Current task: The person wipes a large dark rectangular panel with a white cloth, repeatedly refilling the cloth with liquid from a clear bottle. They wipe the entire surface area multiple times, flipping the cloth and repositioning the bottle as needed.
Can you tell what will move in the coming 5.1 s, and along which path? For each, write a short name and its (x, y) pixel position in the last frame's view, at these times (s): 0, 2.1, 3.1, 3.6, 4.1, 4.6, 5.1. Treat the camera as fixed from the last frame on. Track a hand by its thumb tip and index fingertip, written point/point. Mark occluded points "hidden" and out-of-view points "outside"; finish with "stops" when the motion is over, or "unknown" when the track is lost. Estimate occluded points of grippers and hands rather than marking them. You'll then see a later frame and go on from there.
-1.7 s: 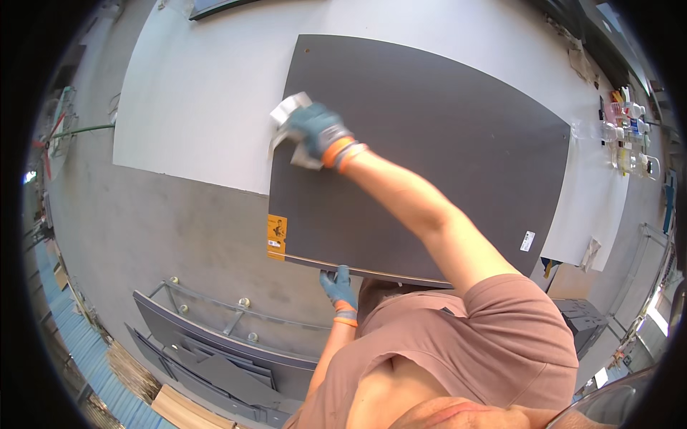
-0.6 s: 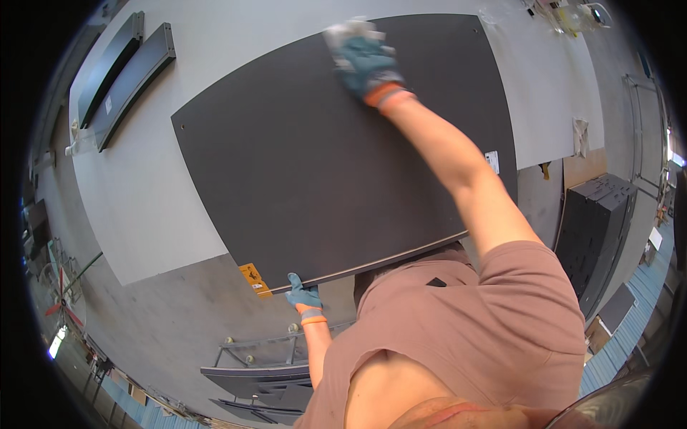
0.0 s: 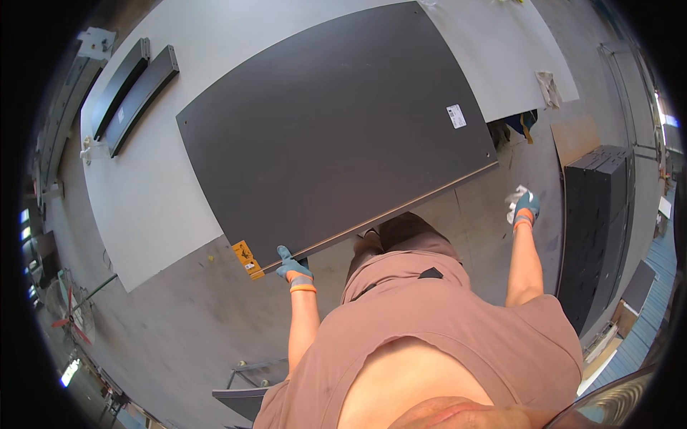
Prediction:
crumpled white cloth: (517, 204) (498, 39) stops
folded off-white cloth: (549, 89) (538, 83) (540, 75) (537, 78) (532, 82) (537, 71) (498, 65)
left hand: (278, 245)/(284, 252) (397, 109)/(375, 97) (394, 111)/(374, 98) (395, 113)/(375, 100) (395, 110)/(376, 97) (396, 108)/(375, 96) (481, 70)/(466, 64)
right hand: (522, 188)/(516, 187) (542, 78)/(543, 75) (536, 77)/(540, 80) (536, 79)/(542, 81) (526, 86)/(529, 84) (532, 75)/(533, 76) (489, 69)/(474, 71)

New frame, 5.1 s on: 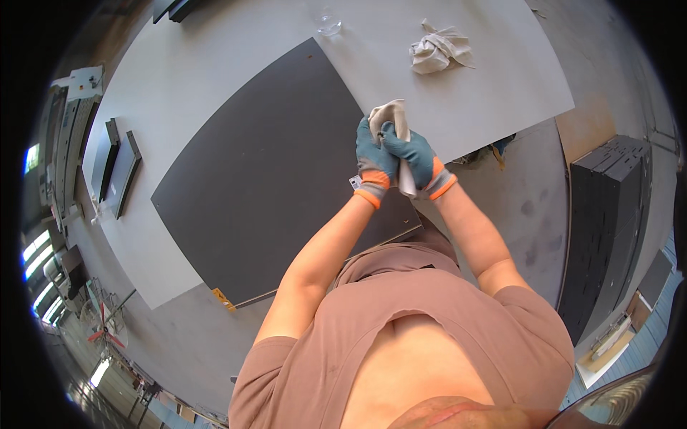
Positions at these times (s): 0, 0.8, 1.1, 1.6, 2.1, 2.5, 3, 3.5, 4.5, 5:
folded off-white cloth: (393, 131) (421, 112) (427, 99) (391, 115) (403, 132) (385, 128) (353, 156) (327, 97) (320, 45) (225, 126)
clear plastic bottle with white cap: (327, 19) (318, 4) (355, 65) (372, 184) (359, 186) (352, 177) (209, 67) (197, 75) stops
left hand: (391, 123)/(379, 112) outside (371, 57)/(352, 38) (390, 159)/(390, 167) (374, 154)/(377, 167) (369, 173)/(346, 151) (228, 58)/(195, 66) (226, 81)/(190, 96) (276, 165)/(249, 158) (278, 165)/(249, 155)
right hand: (389, 131)/(376, 131) (423, 105)/(418, 101) (433, 89)/(422, 85) (400, 112)/(385, 111) (414, 117)/(384, 121) (391, 118)/(373, 115) (349, 182)/(344, 150) (320, 115)/(319, 90) (312, 56)/(311, 34) (218, 139)/(209, 123)

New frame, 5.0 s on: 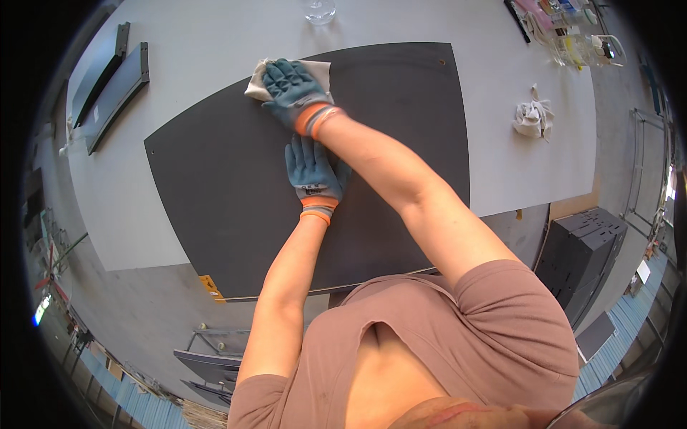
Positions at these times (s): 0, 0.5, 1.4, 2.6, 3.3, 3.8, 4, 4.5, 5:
folded off-white cloth: (284, 82) (374, 61) (196, 115) (167, 154) (162, 152) (178, 174) (187, 214) (172, 168) (230, 261)
left hand: (346, 156)/(317, 133) (349, 154)/(320, 135) (254, 208)/(226, 201) (258, 205)/(231, 195) (259, 204)/(232, 192) (252, 268)/(227, 269) (256, 279)/(258, 276) (257, 277)/(264, 279) (246, 280)/(253, 273)
right hand: (270, 94)/(265, 70) (347, 67)/(357, 39) (189, 134)/(181, 113) (170, 172)/(157, 159) (164, 169)/(152, 154) (181, 189)/(168, 174) (192, 229)/(178, 219) (170, 187)/(158, 174) (245, 265)/(227, 268)

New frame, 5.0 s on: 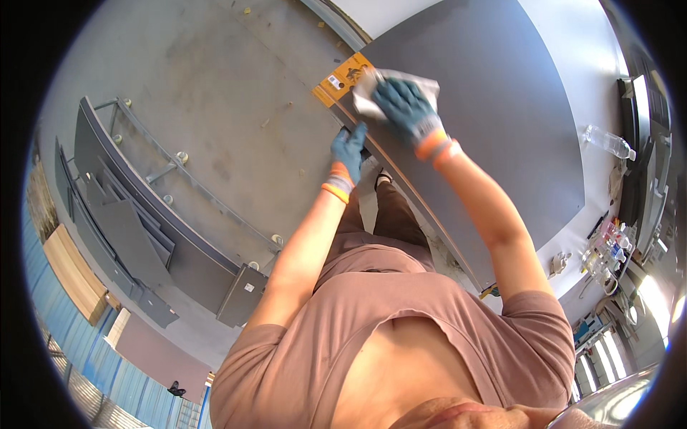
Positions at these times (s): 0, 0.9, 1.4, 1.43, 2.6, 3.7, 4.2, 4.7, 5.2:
folded off-white cloth: (391, 94) (400, 172) (404, 163) (419, 179) (436, 212) (493, 264) (466, 235) (472, 263) (510, 262)
left hand: (356, 121)/(362, 124) (292, 79)/(322, 82) (305, 76)/(320, 79) (308, 78)/(318, 79) (293, 62)/(299, 59) (287, 51)/(295, 52) (483, 144)/(494, 114) (498, 168)/(509, 141) (496, 170)/(507, 142)
right hand: (391, 115)/(376, 92) (393, 191)/(384, 170) (388, 183)/(391, 155) (399, 194)/(405, 169) (405, 213)/(437, 201) (499, 252)/(501, 254) (461, 228)/(475, 227) (461, 254)/(477, 261) (504, 255)/(516, 259)

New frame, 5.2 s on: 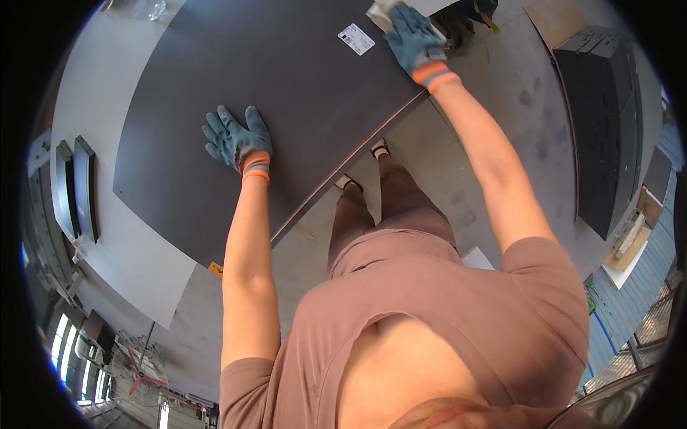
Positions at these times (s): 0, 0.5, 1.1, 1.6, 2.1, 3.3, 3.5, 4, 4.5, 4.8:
folded off-white cloth: (399, 19) (365, 108) (412, 77) (408, 88) (364, 126) (292, 77) (283, 72) (413, 47) (368, 61) (382, 77)
right hand: (389, 32)/(392, 10) (350, 129)/(352, 102) (402, 92)/(410, 77) (401, 97)/(406, 96) (360, 141)/(365, 128) (296, 90)/(288, 78) (284, 85)/(274, 71) (403, 56)/(406, 36) (363, 76)/(367, 55) (360, 120)/(371, 117)

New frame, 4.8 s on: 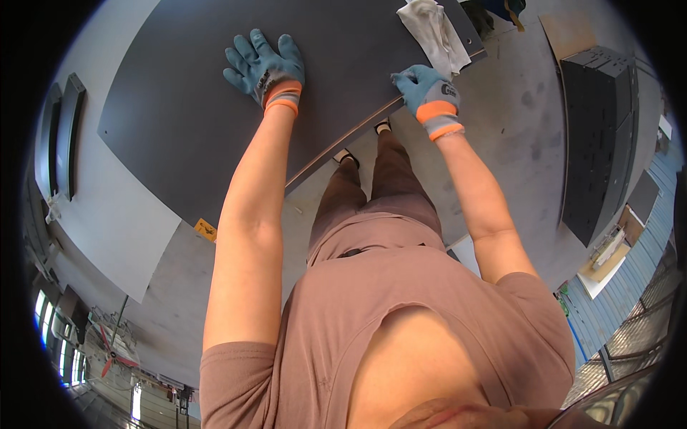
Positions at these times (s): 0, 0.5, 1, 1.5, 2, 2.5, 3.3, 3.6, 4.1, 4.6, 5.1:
folded off-white cloth: (434, 34) (434, 34) (434, 34) (434, 34) (434, 34) (434, 34) (434, 34) (434, 34) (332, 120) (362, 93) (349, 91)
right hand: (398, 76)/(407, 76) (396, 69)/(396, 70) (398, 79)/(406, 84) (389, 73)/(399, 82) (391, 76)/(400, 82) (379, 60)/(389, 71) (380, 65)/(394, 70) (394, 58)/(398, 59) (312, 135)/(298, 124) (353, 108)/(346, 92) (350, 99)/(346, 92)

